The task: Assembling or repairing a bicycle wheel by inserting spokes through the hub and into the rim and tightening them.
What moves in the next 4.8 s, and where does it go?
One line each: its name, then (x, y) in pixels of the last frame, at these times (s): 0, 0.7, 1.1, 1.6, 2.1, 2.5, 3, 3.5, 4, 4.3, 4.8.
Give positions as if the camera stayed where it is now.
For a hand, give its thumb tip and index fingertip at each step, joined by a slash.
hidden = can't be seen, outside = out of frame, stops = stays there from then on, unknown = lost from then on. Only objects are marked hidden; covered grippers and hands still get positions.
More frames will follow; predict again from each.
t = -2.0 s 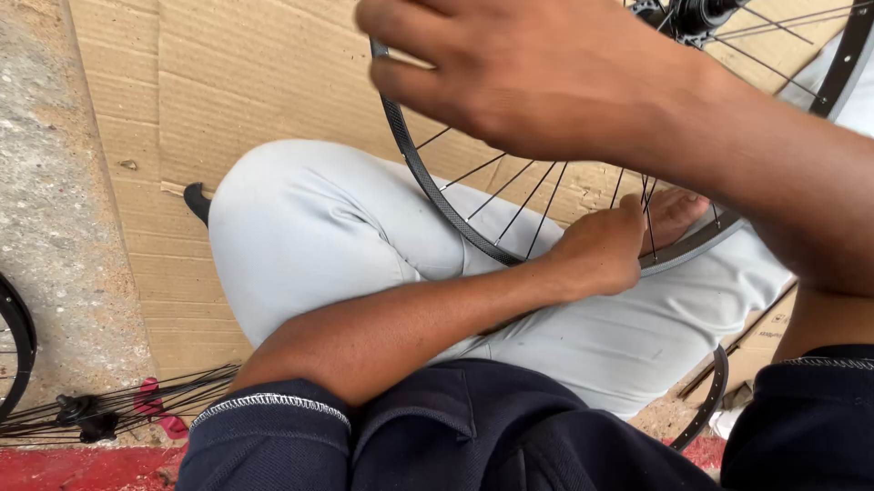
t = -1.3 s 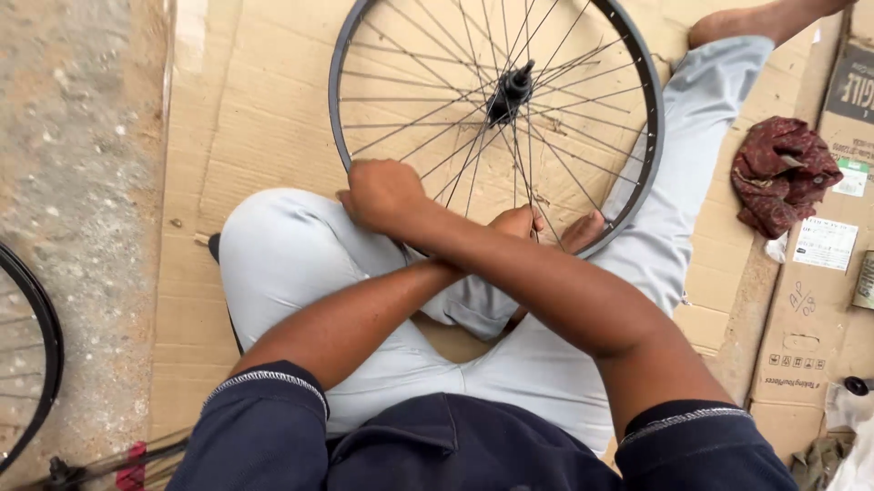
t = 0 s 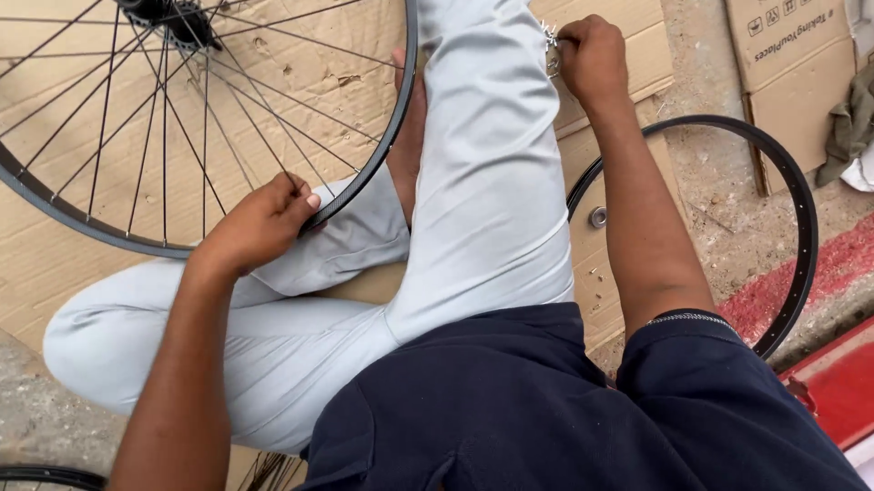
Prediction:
black spoked bicycle wheel: (184, 68) (223, 135) (240, 132) (239, 123) (228, 127) (225, 132) (219, 114) (215, 103) (189, 52) outside (132, 23)
left hand: (315, 196)/(303, 202) (350, 134)/(341, 124) (338, 119)/(329, 112) (333, 117)/(323, 105) (337, 119)/(326, 109) (336, 119)/(328, 110) (355, 127)/(351, 122) (360, 118)/(351, 133) (353, 119)/(344, 136) (298, 148)/(310, 139) (269, 179)/(276, 170)
right hand: (565, 41)/(562, 32) (582, 7)/(588, 3) (380, 159)/(379, 148) (381, 152)/(386, 145) (366, 148)/(379, 124) (365, 147)/(374, 128) (366, 142)/(365, 134) (366, 143)/(364, 134) (398, 48)/(374, 19) (377, 85)/(348, 71) (352, 146)/(342, 130)

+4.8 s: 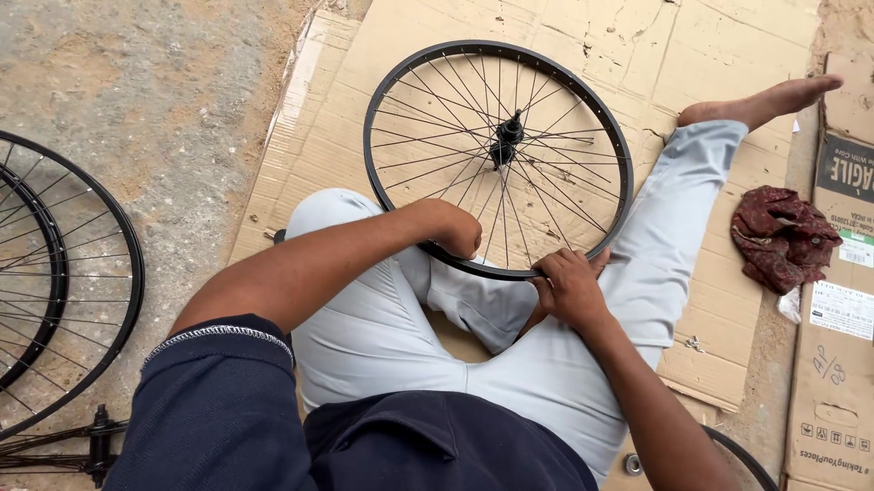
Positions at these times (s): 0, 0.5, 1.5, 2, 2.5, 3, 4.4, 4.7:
black spoked bicycle wheel: (500, 153) (524, 154) (505, 162) (540, 165) (543, 156) (547, 153) (607, 132) (537, 156)
left hand: (469, 256)/(468, 256) (480, 254)/(482, 253) (504, 255)/(509, 250) (561, 154)/(556, 158) (557, 157)/(560, 165) (540, 172)/(543, 179) (500, 148)/(501, 145) (527, 160)/(530, 152)
right hand: (534, 282)/(537, 270) (592, 275)/(586, 252) (521, 260)/(521, 246) (600, 164)/(600, 157) (588, 135)/(598, 150) (593, 139)/(596, 139) (369, 240)/(383, 197) (550, 143)/(559, 137)

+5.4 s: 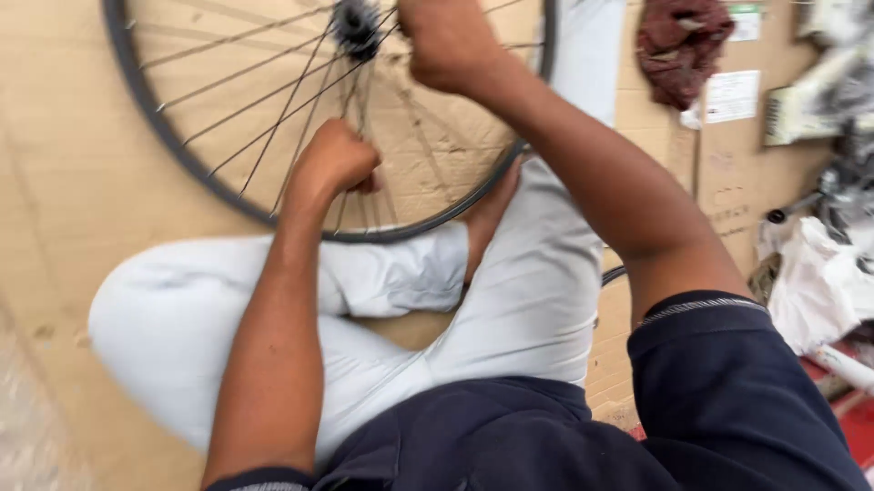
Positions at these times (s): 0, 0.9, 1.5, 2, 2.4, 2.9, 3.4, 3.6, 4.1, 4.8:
black spoked bicycle wheel: (341, 55) (389, 94) (407, 82) (393, 47) (374, 49) (378, 55) (351, 82) (373, 116) (382, 128) (332, 152)
left hand: (372, 155)/(376, 177) (365, 214)/(370, 210) (379, 197)/(384, 186) (401, 155)/(406, 155) (398, 146)/(396, 157) (430, 132)/(420, 145) (443, 143)/(453, 136) (450, 141)/(454, 137) (446, 160)/(463, 145) (453, 163)/(455, 166)

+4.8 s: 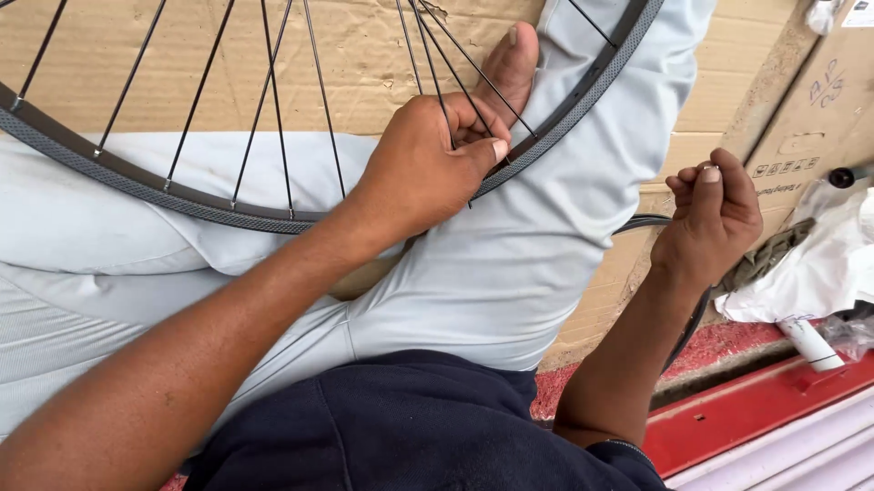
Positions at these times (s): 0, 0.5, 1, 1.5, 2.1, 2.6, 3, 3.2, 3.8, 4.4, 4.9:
black spoked bicycle wheel: (307, 75) (300, 54) (292, 30) (278, 25) (281, 29) (288, 35) (290, 33) (290, 32) (276, 19) (321, 30) (292, 32)
small silver spoke nipple: (709, 166) (511, 169) hidden hidden hidden hidden hidden hidden hidden hidden hidden
left hand: (508, 147)/(509, 150) (460, 112)/(463, 90) (455, 102)/(452, 75) (479, 122)/(458, 83) (480, 122)/(455, 83) (477, 135)/(460, 95) (475, 137)/(463, 98) (479, 138)/(464, 102) (484, 147)/(464, 106) (480, 137)/(453, 90) (494, 132)/(464, 87)
right hand: (708, 171)/(712, 154) (508, 179)/(518, 166) (497, 159)/(513, 154) (498, 156)/(512, 134) (530, 132)/(521, 109) (545, 91)/(597, 44) (587, 62)/(641, 17) (619, 0)/outside outside (709, 158)/(714, 145) (676, 142)/(677, 134)

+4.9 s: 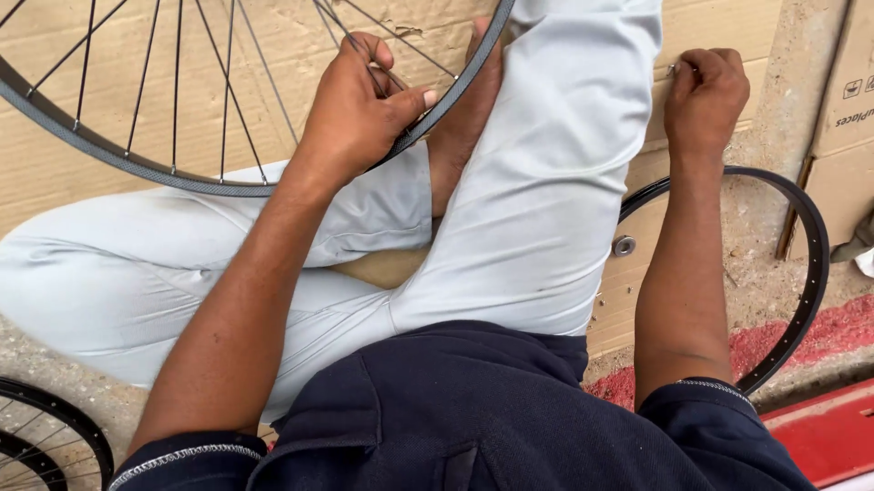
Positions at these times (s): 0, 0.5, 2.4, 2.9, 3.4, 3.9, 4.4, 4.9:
black spoked bicycle wheel: (239, 61) (243, 75) outside outside outside outside (252, 50) (269, 29)
left hand: (428, 98)/(391, 68) (357, 105)/(349, 106) outside outside (517, 10)/(510, 4) (471, 96)/(475, 89) (344, 151)/(323, 169) (277, 120)/(260, 105)
right hand: (688, 70)/(685, 61) (743, 40)/(733, 27) outside outside (521, 20)/(538, 24) (435, 143)/(436, 133) (410, 149)/(402, 102) (346, 169)/(333, 152)

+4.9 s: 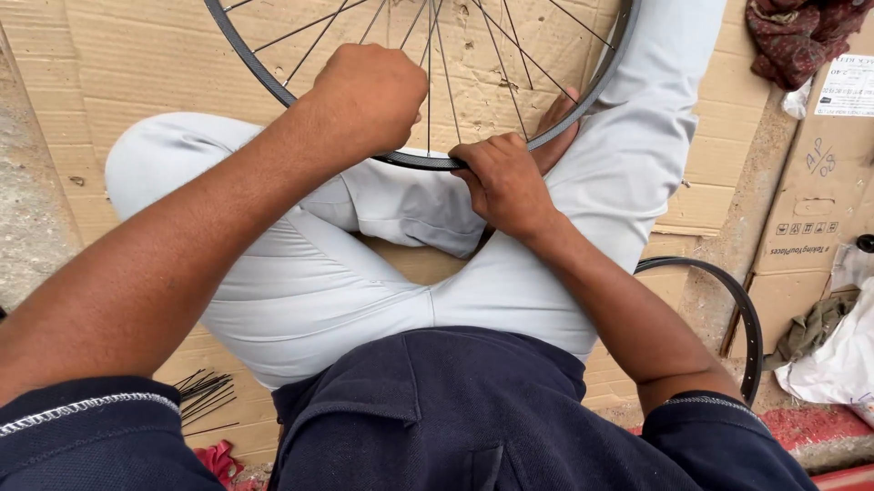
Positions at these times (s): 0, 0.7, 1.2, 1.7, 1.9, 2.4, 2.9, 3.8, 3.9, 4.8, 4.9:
black spoked bicycle wheel: (430, 48) (405, 52) (409, 48) (411, 50) (419, 54) (434, 69) (396, 90) (404, 94) stops
left hand: (402, 121)/(390, 106) outside/(459, 11) (450, 14)/(445, 20) (456, 21)/(457, 35) (480, 32)/(483, 50) (517, 129)/(517, 127) (519, 132)/(520, 123) (520, 126)/(517, 110) (526, 128)/(519, 112) (534, 136)/(518, 116) (531, 136)/(518, 116)
right hand: (451, 173)/(449, 155) (559, 37)/(561, 55) unknown

